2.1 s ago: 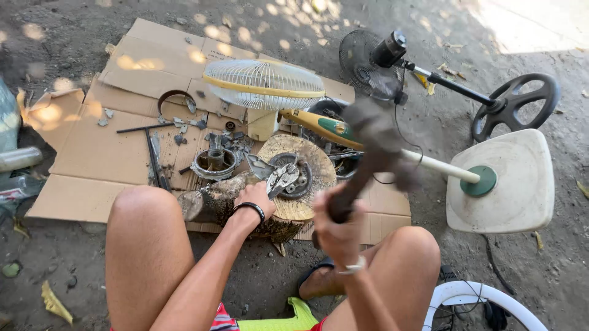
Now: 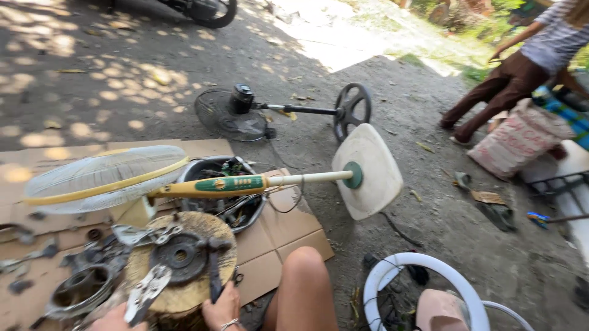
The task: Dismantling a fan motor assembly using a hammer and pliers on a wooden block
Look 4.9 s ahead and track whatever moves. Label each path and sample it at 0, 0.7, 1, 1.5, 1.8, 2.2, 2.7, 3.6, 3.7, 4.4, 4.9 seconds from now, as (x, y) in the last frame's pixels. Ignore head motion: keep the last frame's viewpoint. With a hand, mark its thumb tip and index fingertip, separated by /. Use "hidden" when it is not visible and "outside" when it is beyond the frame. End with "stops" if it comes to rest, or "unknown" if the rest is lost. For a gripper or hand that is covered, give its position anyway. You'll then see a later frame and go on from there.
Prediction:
ball-peen hammer: (214, 274) (191, 292) (175, 295) (149, 316) (149, 316) (149, 316) (149, 316) (149, 316) (149, 316) (193, 290) (206, 282)
silver locking pliers: (144, 296) (119, 291) (120, 292) (112, 285) (106, 281) (110, 288) (110, 285) (109, 284) (108, 287) (130, 282) (150, 289)
grey cast metal housing fragment: (149, 235) (149, 235) (149, 235) (149, 235) (153, 235) (163, 253) (146, 248) (138, 282) (139, 289) (161, 277) (172, 275)
dark round metal disc: (180, 256) (180, 256) (180, 256) (180, 256) (180, 256) (180, 256) (163, 259) (166, 296) (169, 298) (178, 274) (178, 274)
left hand: (147, 325)/(156, 289) (115, 327)/(114, 320) (113, 327)/(111, 324) (108, 322)/(105, 314) (104, 315)/(102, 311) (105, 321)/(104, 314) (106, 322)/(101, 311) (107, 320)/(102, 316) (107, 321)/(106, 315) (134, 312)/(134, 310) (146, 321)/(147, 314)
right hand: (210, 298)/(223, 289) (212, 296)/(230, 283) (206, 287)/(228, 274) (176, 242)/(171, 228) (176, 249)/(171, 241) (181, 268)/(178, 263) (158, 280)/(160, 233) (174, 317)/(151, 267) (176, 321)/(147, 274) (209, 287)/(230, 266) (201, 306)/(226, 280)

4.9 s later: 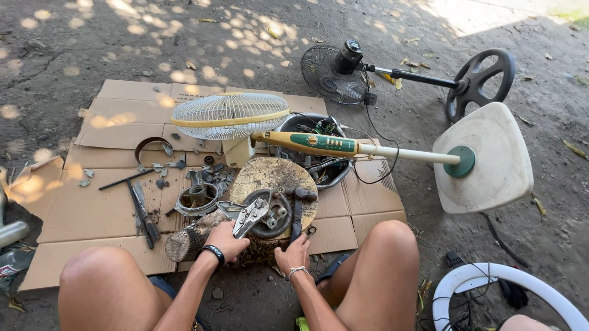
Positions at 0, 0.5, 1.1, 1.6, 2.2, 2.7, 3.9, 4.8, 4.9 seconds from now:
ball-peen hammer: (296, 228) (298, 227) (296, 226) (297, 226) (301, 225) (291, 243) (270, 256) (261, 245) (266, 248)
grey cast metal housing fragment: (264, 214) (266, 213) (264, 212) (260, 210) (255, 211) (244, 214) (235, 211) stops
right hand: (280, 248)/(304, 235) (280, 251)/(306, 233) (280, 251)/(304, 234) (280, 251)/(303, 234) (290, 237)/(296, 241) (292, 253)/(297, 259) (288, 271)/(299, 255) (294, 264)/(295, 268) (292, 267)/(293, 271)

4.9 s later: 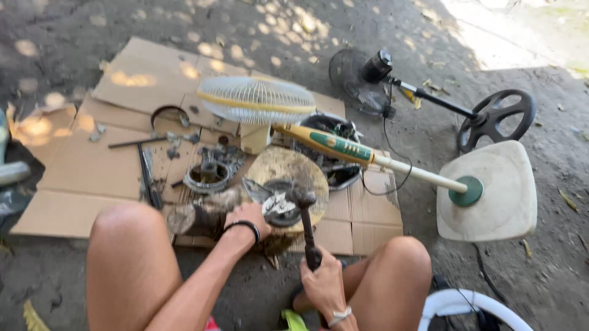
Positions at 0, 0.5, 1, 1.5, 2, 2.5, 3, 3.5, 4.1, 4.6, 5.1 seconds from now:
ball-peen hammer: (309, 241) (329, 238) (329, 239) (358, 229) (327, 217) (307, 241) (322, 239) (318, 237) (356, 211) (309, 245) (326, 230)
grey cast metal housing fragment: (261, 194) (273, 198) (274, 197) (271, 197) (268, 199) (271, 191) (272, 190) (273, 192) (271, 194) (286, 179) (286, 179)
right hand: (304, 262)/(305, 267) (314, 257)/(318, 264) (313, 259)/(317, 268) (331, 253)/(336, 258) (314, 236)/(313, 239) (301, 261)/(303, 264) (306, 258)/(309, 260) (303, 257)/(307, 260) (325, 226)/(326, 230) (303, 267)/(305, 268) (314, 239)/(314, 243)

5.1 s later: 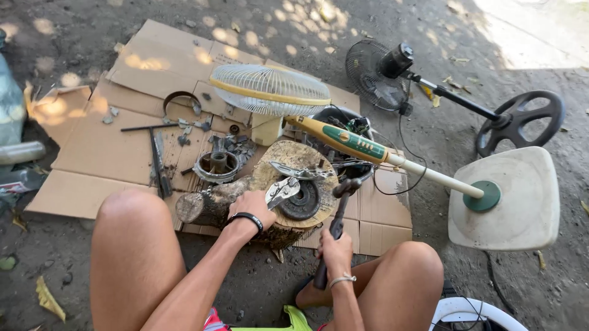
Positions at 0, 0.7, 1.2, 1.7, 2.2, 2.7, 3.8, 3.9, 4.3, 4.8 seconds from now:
ball-peen hammer: (336, 225) (326, 219) (330, 190) (329, 193) (330, 210) (324, 224) (329, 220) (325, 219) (321, 224) (330, 231)
grey cast metal housing fragment: (298, 172) (298, 172) (299, 171) (297, 170) (300, 174) (296, 172) (298, 179) (299, 179) (295, 181) (296, 184)
right hand: (323, 234)/(323, 238) (314, 226)/(327, 226) (320, 205)/(334, 195) (320, 212)/(332, 194) (322, 231)/(339, 211) (319, 249)/(336, 225) (321, 240)/(338, 220) (319, 241)/(336, 221) (315, 243)/(331, 223) (322, 240)/(336, 231)

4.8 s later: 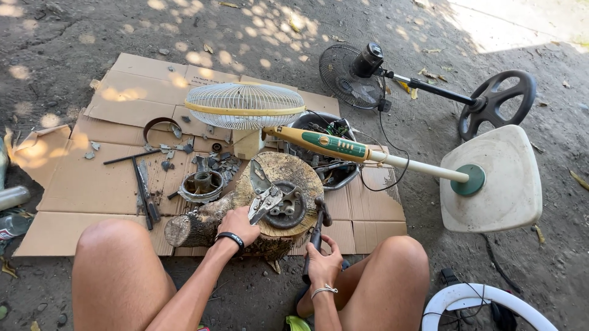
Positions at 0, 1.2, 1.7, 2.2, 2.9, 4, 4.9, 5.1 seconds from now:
ball-peen hammer: (317, 236) (310, 237) (309, 235) (308, 236) (308, 236) (320, 224) (321, 235) (342, 221)
silver locking pliers: (263, 203) (269, 207) (266, 204) (266, 204) (266, 208) (271, 207) stops
left hand: (248, 228)/(252, 226) (250, 227)/(255, 227) (250, 228)/(255, 227) (252, 230)/(254, 229) (253, 232)/(251, 231) (262, 231)/(253, 228) stops
right hand: (310, 246)/(323, 235) (297, 249)/(305, 248) (296, 250)/(306, 247) (295, 251)/(305, 247) (294, 251)/(304, 249) (301, 241)/(303, 239) (308, 252)/(310, 253) (319, 238)/(320, 243)

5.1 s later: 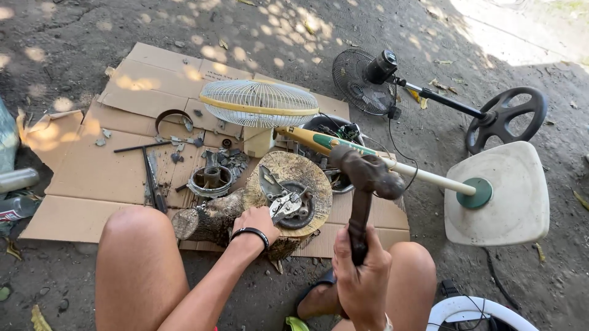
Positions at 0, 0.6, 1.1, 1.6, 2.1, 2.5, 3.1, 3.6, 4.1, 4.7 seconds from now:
ball-peen hammer: (359, 221) (316, 235) (370, 213) (322, 233) (329, 239) (327, 239) (317, 240) (306, 235) stops
silver locking pliers: (283, 207) (283, 200) (286, 203) (285, 205) (282, 194) (280, 188) (276, 199) (274, 196) (272, 197) (276, 200)
grey cast metal housing fragment: (277, 190) (278, 185) (278, 188) (280, 188) (289, 190) (295, 193) (300, 212) (291, 203) stops
left hand: (269, 228)/(262, 226) (274, 223)/(265, 221) (271, 225)/(265, 223) (272, 227)/(262, 223) (262, 216)/(263, 208) (269, 211)/(269, 211) (264, 221)/(261, 219) (265, 220)/(263, 215) (263, 221)/(264, 216) (263, 225)/(265, 222)
right hand: (335, 235)/(335, 240) (308, 245)/(309, 253) (345, 227)/(344, 226) (312, 237)/(311, 240) (322, 232)/(322, 237) (319, 233)/(318, 235) (310, 236)/(310, 236) (299, 239)/(298, 240) stops

